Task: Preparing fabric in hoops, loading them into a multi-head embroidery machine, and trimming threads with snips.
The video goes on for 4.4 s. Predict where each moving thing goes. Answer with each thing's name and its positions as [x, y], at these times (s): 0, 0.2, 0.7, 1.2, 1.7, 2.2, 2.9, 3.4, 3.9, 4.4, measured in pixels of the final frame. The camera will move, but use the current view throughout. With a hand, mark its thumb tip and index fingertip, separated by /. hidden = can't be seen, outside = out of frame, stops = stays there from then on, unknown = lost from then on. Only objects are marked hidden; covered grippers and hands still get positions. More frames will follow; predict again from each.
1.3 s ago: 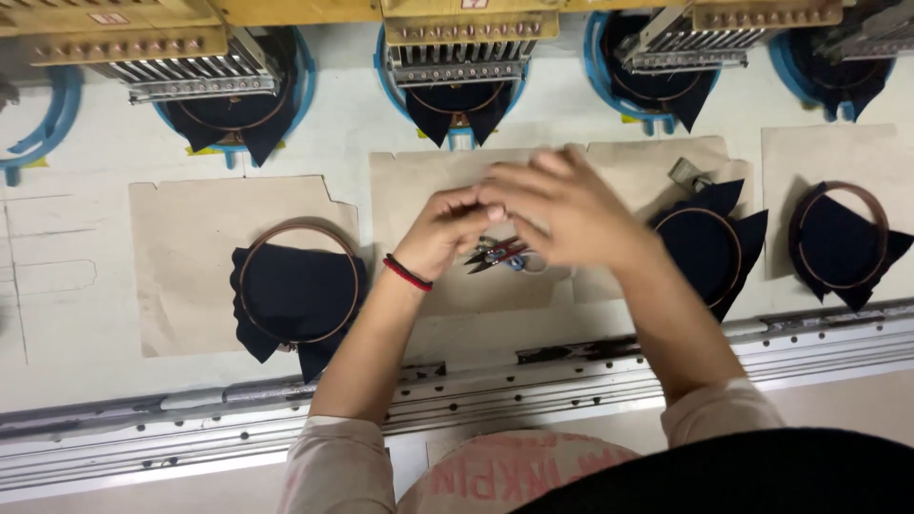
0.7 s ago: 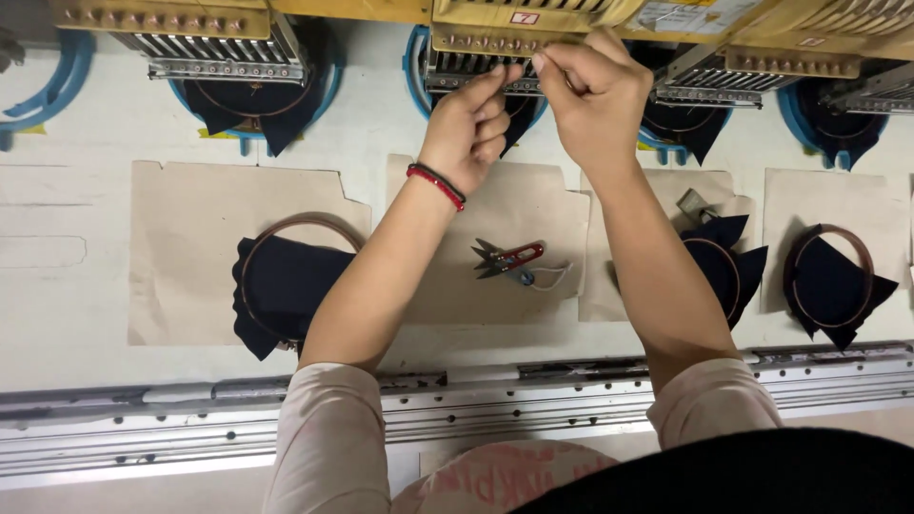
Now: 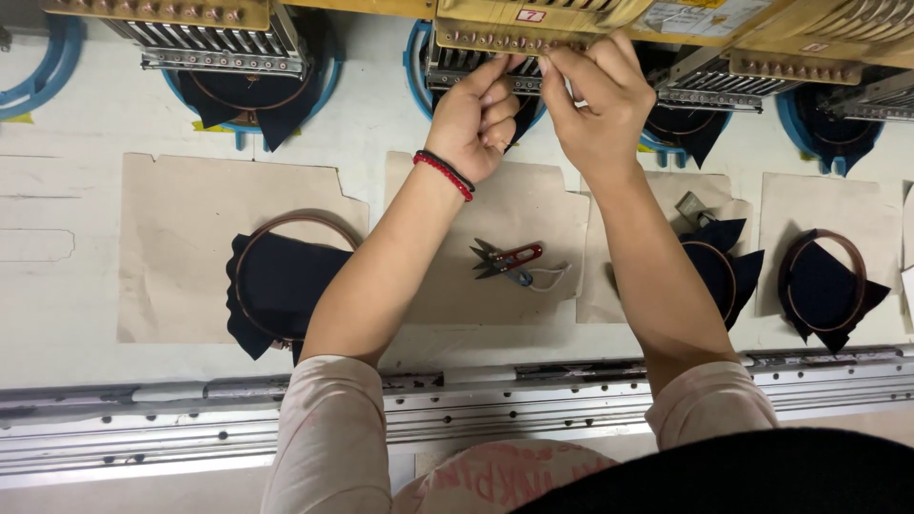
thin white embroidery thread: [528, 56] [527, 56] [518, 63] [490, 146] [506, 88] [497, 97] [483, 117] [488, 104] stops
left hand: [501, 52]/[520, 55] [499, 52]/[521, 55] [503, 65]/[508, 73] [480, 138]/[487, 145] [488, 95]/[483, 106] [488, 96]/[479, 106] [464, 116]/[469, 116] [487, 115]/[488, 104] [489, 115]/[485, 113] [487, 114]/[482, 115]
right hand: [546, 53]/[545, 57] [546, 51]/[542, 57] [541, 65]/[534, 60] [497, 148]/[490, 140] [516, 80]/[515, 80] [510, 85]/[508, 85] [500, 120]/[500, 119] [496, 100]/[493, 101] [495, 106]/[491, 110] [497, 107]/[499, 122]

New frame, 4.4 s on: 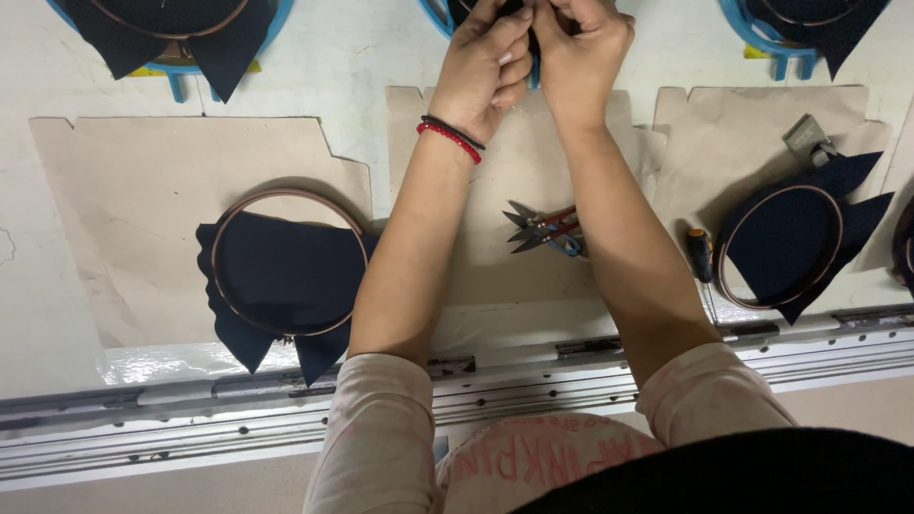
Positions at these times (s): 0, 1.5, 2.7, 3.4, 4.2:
thin white embroidery thread: [530, 7] [531, 8] [531, 11] [532, 13] outside
left hand: [529, 14]/[521, 16] [529, 10]/[513, 23] [529, 8]/[518, 21] [529, 8]/[513, 27] outside
right hand: outside/[545, 24] [542, 1]/[561, 39] outside/[573, 44] outside/[573, 43] outside/[544, 8]

